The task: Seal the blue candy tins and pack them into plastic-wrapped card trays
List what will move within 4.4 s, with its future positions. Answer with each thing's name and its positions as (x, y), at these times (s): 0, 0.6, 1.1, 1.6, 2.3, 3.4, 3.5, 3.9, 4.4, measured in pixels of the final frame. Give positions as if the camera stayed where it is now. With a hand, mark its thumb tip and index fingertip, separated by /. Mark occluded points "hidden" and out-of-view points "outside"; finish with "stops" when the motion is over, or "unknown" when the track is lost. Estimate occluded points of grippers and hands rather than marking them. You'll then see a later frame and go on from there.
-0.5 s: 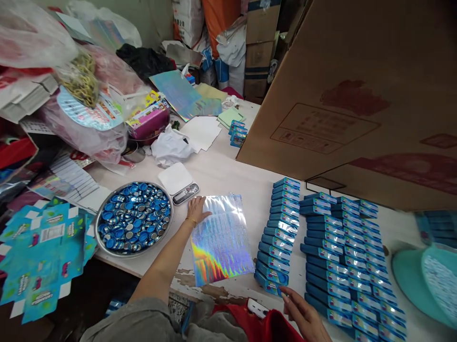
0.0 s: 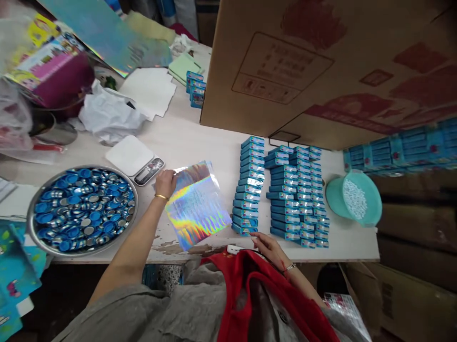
holographic sticker sheets: (198, 204) (199, 205) (198, 209) (191, 213) (188, 217) (199, 212) (199, 206) (199, 201) (201, 197)
left hand: (177, 176)/(176, 175) (187, 178)/(180, 182) (192, 190)/(192, 190) (175, 203)/(183, 186) (168, 203)/(166, 208) (203, 178)/(197, 185) (201, 172)/(195, 179) (202, 166)/(203, 163) (214, 162)/(217, 161)
right hand: (253, 240)/(247, 236) (257, 235)/(252, 231) (209, 191)/(205, 182) (202, 195)/(198, 179) (194, 211)/(189, 209) (216, 178)/(215, 184) (218, 172)/(221, 180) (217, 163)/(221, 172) (218, 153)/(220, 166)

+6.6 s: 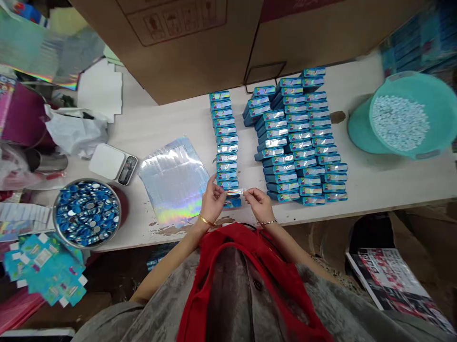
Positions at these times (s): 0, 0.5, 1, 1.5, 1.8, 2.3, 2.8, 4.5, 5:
holographic sticker sheets: (175, 181) (175, 181) (175, 181) (175, 181) (175, 181) (175, 181) (175, 181) (29, 201) (35, 229)
holographic seal strip: (234, 192) (235, 194) (233, 194) (233, 201) (240, 205) (238, 203) (235, 205) hidden hidden
left hand: (227, 192)/(217, 174) (227, 194)/(216, 173) (226, 192)/(203, 177) (233, 202)/(228, 205) (231, 205)/(228, 208) (231, 203)/(229, 206) (230, 206)/(216, 194) outside unknown
right hand: (244, 192)/(245, 199) (245, 195)/(243, 199) (244, 198)/(237, 193) (256, 191)/(240, 197) (249, 202)/(249, 208) (247, 202)/(246, 206) (239, 214)/(236, 203) unknown

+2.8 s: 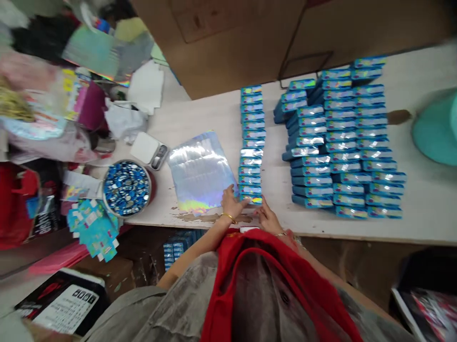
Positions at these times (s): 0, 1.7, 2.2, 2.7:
holographic sticker sheets: (200, 172) (88, 166) (89, 190) (90, 207)
left hand: (247, 200)/(233, 186) (60, 211)/(55, 211) unknown

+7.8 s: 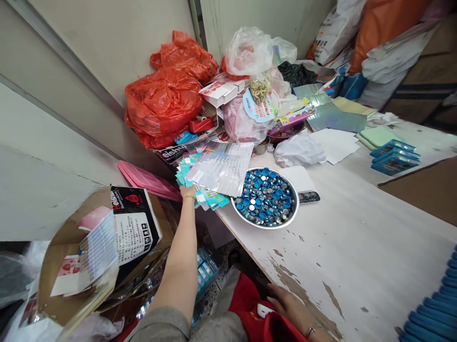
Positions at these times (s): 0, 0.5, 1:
stack of blue-and-white carton blanks: (204, 193) (259, 222) outside
right hand: (270, 297)/(264, 288) (288, 291)/(282, 279) outside

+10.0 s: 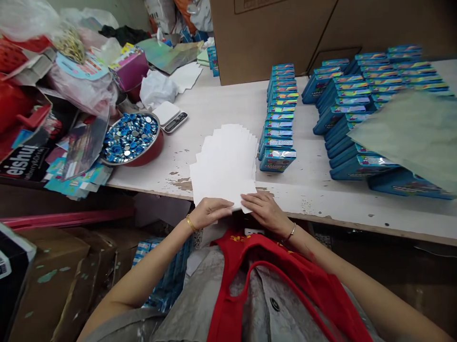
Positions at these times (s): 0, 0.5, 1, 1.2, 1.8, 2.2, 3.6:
stack of blue-and-white carton blanks: (225, 166) (220, 175) (196, 171) stops
blue-and-white carton blank: (225, 173) (223, 182) (228, 171) (230, 171) (231, 167) (229, 164) (222, 161)
left hand: (229, 216)/(233, 205) (204, 212)/(210, 209) (221, 194)/(218, 197) (225, 194)/(223, 196) (228, 224)/(231, 199) (232, 203)/(229, 197) (221, 191)/(205, 174)
right hand: (248, 209)/(239, 204) (249, 203)/(242, 204) (253, 199)/(243, 198) (246, 198)/(236, 195) (244, 220)/(234, 199) (244, 200)/(232, 187) (230, 195)/(227, 192)

